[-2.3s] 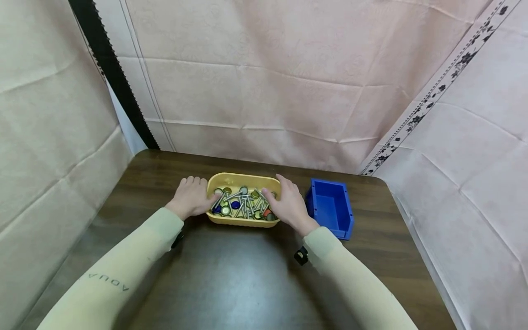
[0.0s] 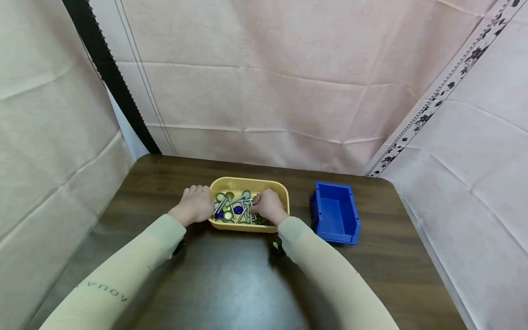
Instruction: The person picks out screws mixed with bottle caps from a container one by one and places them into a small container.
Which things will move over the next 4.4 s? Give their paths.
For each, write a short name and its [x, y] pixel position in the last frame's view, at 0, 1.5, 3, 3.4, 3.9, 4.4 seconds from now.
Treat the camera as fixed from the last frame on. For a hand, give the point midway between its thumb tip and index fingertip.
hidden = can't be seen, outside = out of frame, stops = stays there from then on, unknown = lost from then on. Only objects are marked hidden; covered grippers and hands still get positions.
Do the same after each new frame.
silver screw: [253, 204] [268, 189] [322, 203] [323, 209] hidden hidden
right hand: [252, 211] [266, 191] [322, 205] [322, 208] [323, 200] [309, 182]

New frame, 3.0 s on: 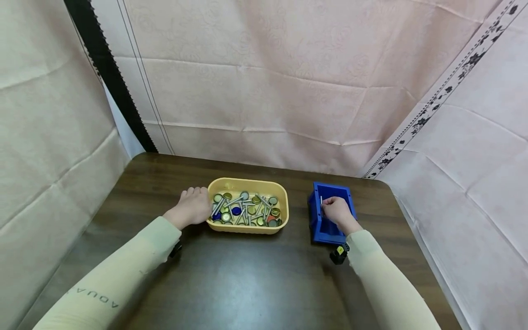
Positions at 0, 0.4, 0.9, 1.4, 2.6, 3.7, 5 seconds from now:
right hand: [320, 206] [320, 209] [321, 201] [309, 183] [257, 197] [261, 200] [256, 195]

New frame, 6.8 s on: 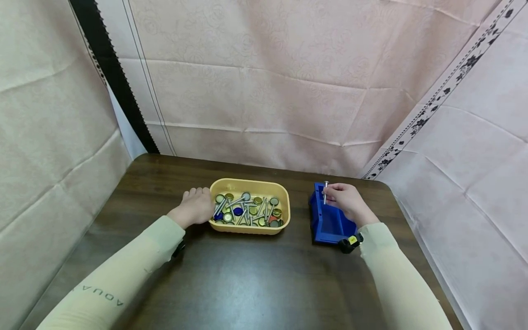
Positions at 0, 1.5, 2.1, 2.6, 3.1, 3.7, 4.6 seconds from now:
silver screw: [325, 192] [322, 207] hidden hidden hidden hidden hidden
right hand: [322, 190] [321, 207] [322, 195] [309, 184] [278, 188] [261, 201] [265, 206]

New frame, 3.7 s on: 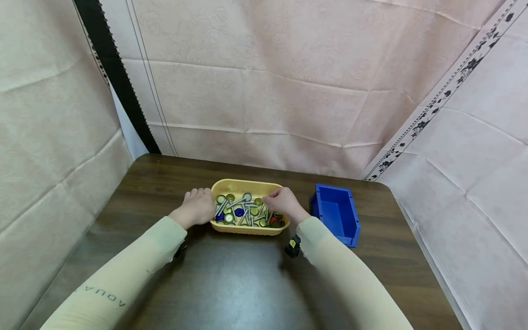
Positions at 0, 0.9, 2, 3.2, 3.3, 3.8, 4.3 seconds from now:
silver screw: [266, 211] [266, 211] [265, 210] [276, 197] [279, 197] [304, 194] [328, 200]
right hand: [262, 202] [267, 207] [267, 206] [273, 195] [276, 194] [301, 191] [325, 197]

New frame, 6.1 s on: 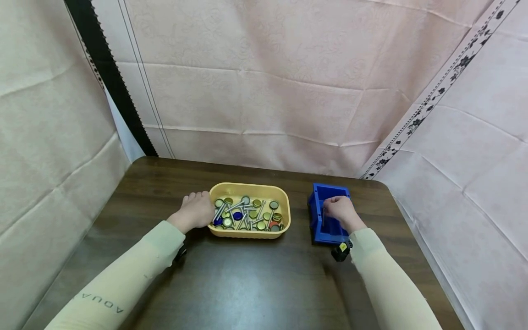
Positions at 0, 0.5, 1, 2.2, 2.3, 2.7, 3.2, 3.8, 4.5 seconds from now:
silver screw: [271, 219] [271, 219] [271, 219] hidden hidden hidden hidden [262, 211] [265, 199]
right hand: [322, 205] [316, 187] [282, 194] [266, 217] [265, 218] [265, 217] [264, 217] [261, 212] [262, 196]

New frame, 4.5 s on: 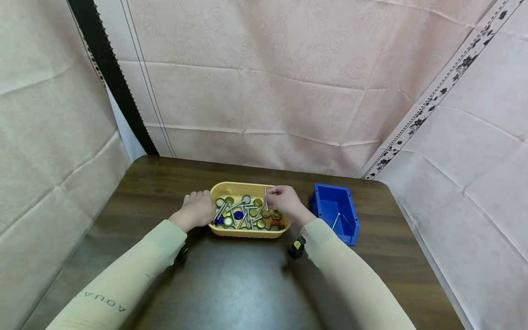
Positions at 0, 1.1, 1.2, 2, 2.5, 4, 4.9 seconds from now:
silver screw: [266, 199] [291, 193] [294, 192] [326, 193] [324, 209] hidden hidden
right hand: [263, 195] [288, 189] [291, 189] [324, 190] [322, 208] [323, 199] [280, 190]

